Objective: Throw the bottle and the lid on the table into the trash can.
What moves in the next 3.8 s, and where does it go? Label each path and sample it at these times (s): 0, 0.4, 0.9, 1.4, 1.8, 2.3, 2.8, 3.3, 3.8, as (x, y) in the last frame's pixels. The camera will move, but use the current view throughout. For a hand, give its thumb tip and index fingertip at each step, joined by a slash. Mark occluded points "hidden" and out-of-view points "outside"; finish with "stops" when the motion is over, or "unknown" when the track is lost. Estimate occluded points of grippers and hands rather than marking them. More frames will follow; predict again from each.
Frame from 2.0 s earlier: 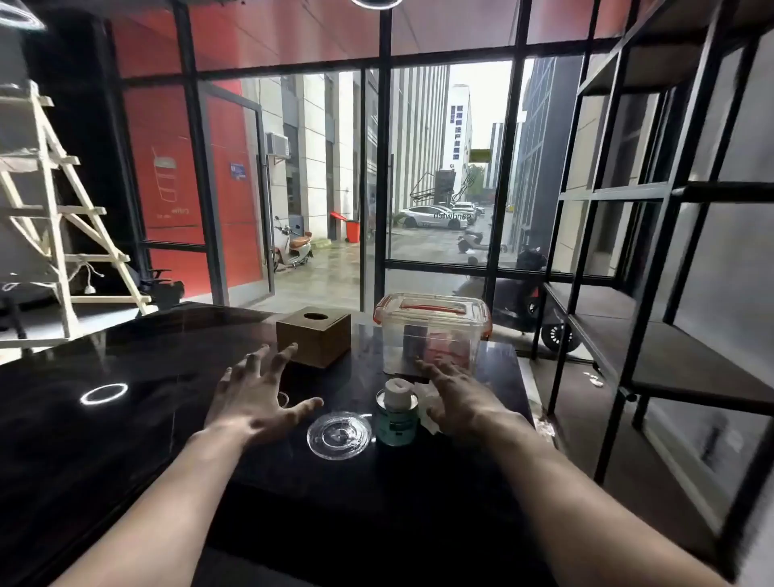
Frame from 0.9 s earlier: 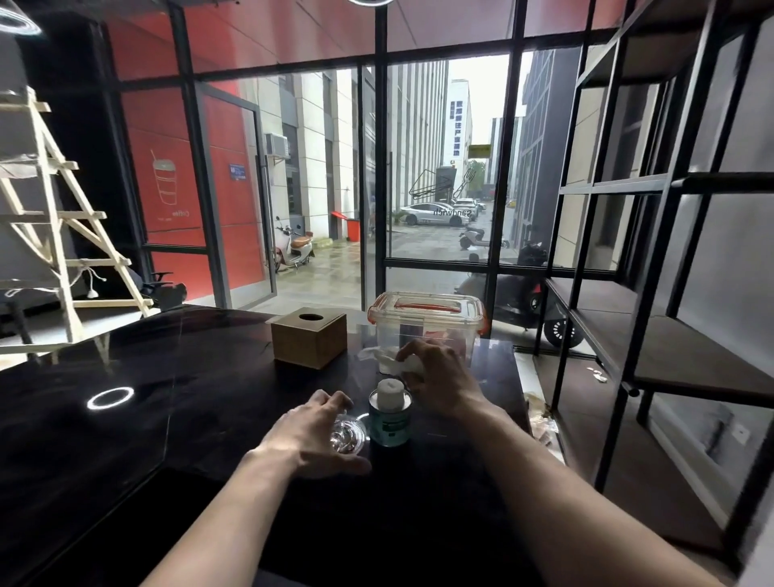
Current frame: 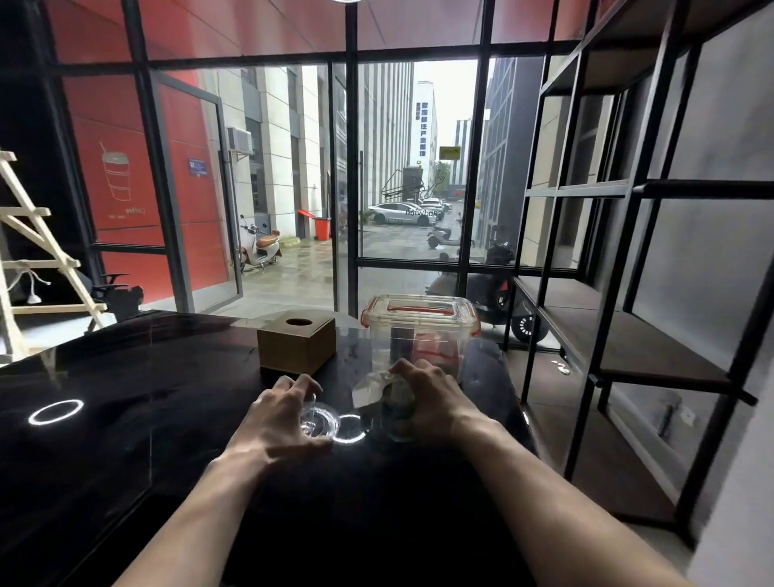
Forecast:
clear round plastic lid: (317, 421) (386, 401) (601, 402) (596, 458) (541, 544) outside hidden hidden hidden
small green bottle with white cap: (398, 409) (487, 380) (692, 403) (651, 459) (589, 533) outside outside outside hidden
crumpled white tissue: (369, 391) (458, 362) (662, 378) (626, 441) (570, 516) outside outside outside hidden
left hand: (334, 443)/(323, 394) (405, 425)/(389, 366) (633, 432)/(594, 370) (624, 480)/(591, 432) (567, 555)/(537, 518) outside outside outside (591, 573)/(546, 533)
right hand: (384, 424)/(388, 372) (474, 406)/(476, 349) (693, 427)/(680, 374) (654, 474)/(639, 436) (589, 544)/(579, 513) outside outside outside (589, 567)/(572, 540)

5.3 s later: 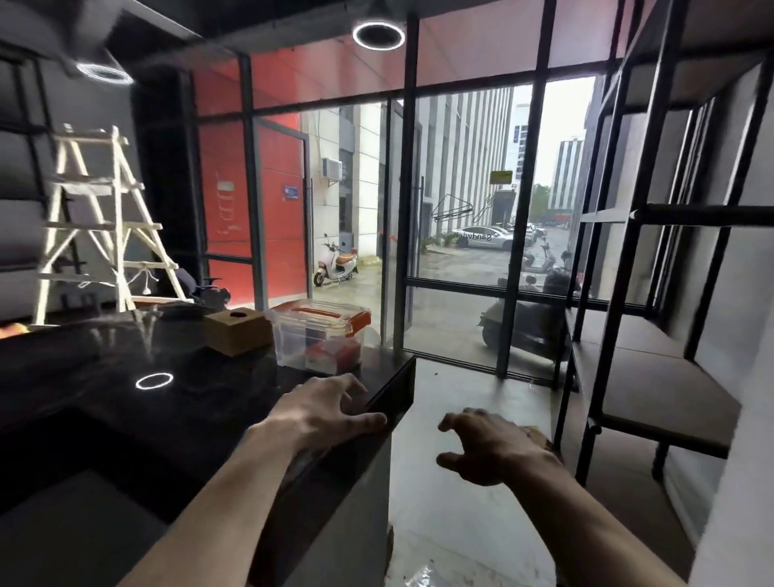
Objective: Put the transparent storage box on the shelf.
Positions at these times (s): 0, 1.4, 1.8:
left hand: (388, 419)/(368, 392) (274, 300)/(274, 307) (273, 287)/(265, 293)
right hand: (439, 452)/(438, 417) (331, 316)/(359, 315) (325, 297)/(364, 303)

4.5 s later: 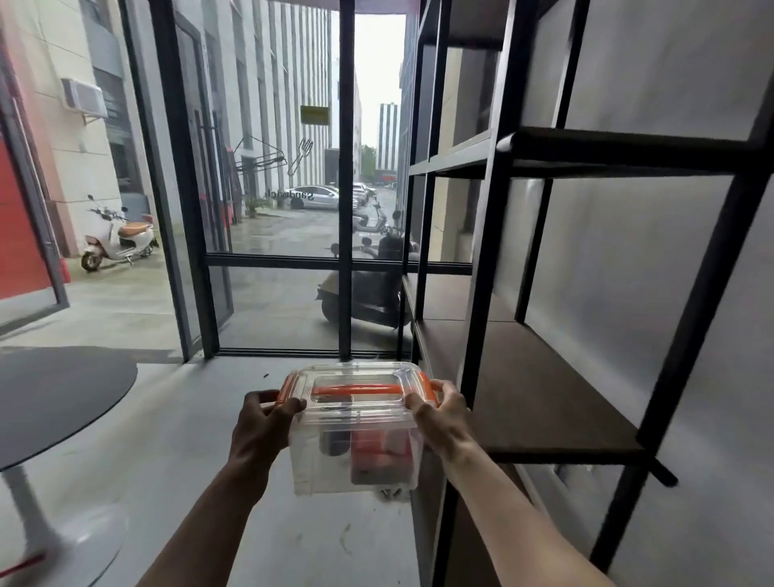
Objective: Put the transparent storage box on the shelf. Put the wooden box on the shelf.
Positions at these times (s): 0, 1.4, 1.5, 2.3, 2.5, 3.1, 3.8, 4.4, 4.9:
transparent storage box with orange handle: (357, 427) (418, 283) (429, 284) (458, 312) (455, 317) (454, 319) stops
left hand: (305, 398)/(286, 394) (406, 272)/(402, 273) (415, 272)/(414, 274) (451, 302)/(456, 302) (448, 308)/(454, 307) (446, 313)/(452, 310) (433, 290)/(455, 280) (396, 288)/(426, 279) (330, 311)/(360, 313)
right hand: (400, 392)/(421, 380) (439, 279)/(448, 284) (450, 283)/(457, 287) (467, 314)/(474, 317) (459, 317)/(469, 324) (452, 315)/(466, 326) (437, 294)/(458, 292) (400, 293)/(422, 290) (311, 317)/(311, 322)

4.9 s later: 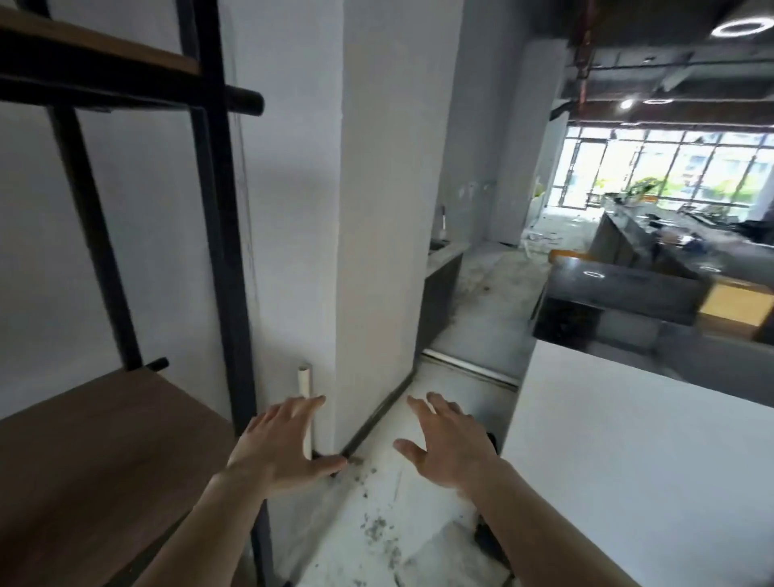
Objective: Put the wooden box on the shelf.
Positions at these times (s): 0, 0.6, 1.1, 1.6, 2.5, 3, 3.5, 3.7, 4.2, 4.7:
wooden box with oval hole: (734, 307) (734, 307) (734, 307) (734, 307) (721, 299) (591, 276) (364, 350) (261, 400) (104, 441) (79, 492)
left hand: (347, 457)/(325, 391) (735, 450)/(697, 376) (762, 371)/(722, 326) (728, 270)/(695, 264) (721, 281)/(704, 281) (593, 261)/(577, 261) (362, 341)/(339, 342) (250, 396)/(226, 399) (85, 446)/(59, 448) (54, 498)/(37, 502)
right hand: (398, 437)/(411, 392) outside outside outside (757, 282)/(754, 287) (619, 259)/(614, 258) (394, 317)/(385, 316) (288, 357)/(282, 350) (127, 398)/(130, 393) (89, 455)/(102, 446)

